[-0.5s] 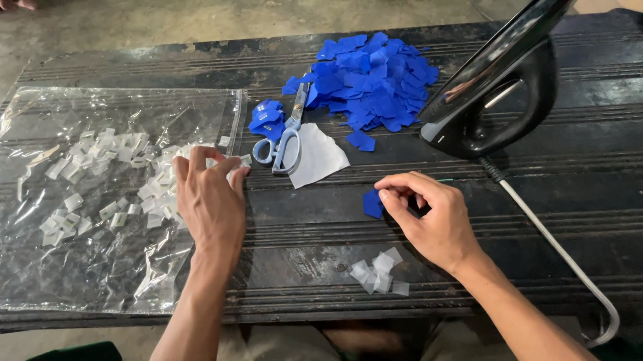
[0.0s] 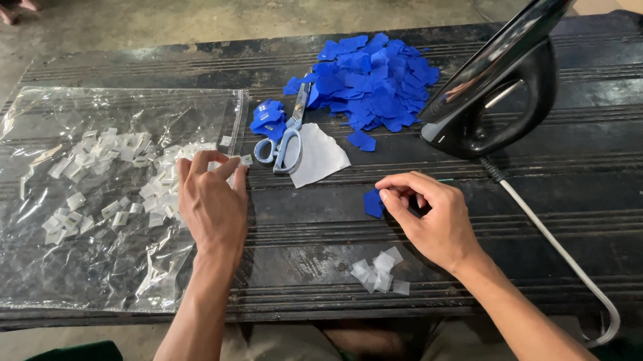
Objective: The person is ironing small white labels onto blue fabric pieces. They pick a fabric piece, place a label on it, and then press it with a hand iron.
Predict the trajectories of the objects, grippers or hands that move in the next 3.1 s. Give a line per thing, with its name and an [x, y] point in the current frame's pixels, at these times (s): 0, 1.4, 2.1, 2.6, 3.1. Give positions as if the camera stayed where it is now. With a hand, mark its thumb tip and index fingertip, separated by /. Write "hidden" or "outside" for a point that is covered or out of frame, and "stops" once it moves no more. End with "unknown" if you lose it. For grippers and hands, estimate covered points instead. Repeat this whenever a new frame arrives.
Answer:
small white label: [245, 160] [381, 186] [378, 191] [377, 194] [383, 189]
left hand: [238, 173]/[236, 168] [372, 189]/[387, 171] [372, 189]/[379, 180] [368, 195]/[374, 173] [357, 190]/[361, 185]

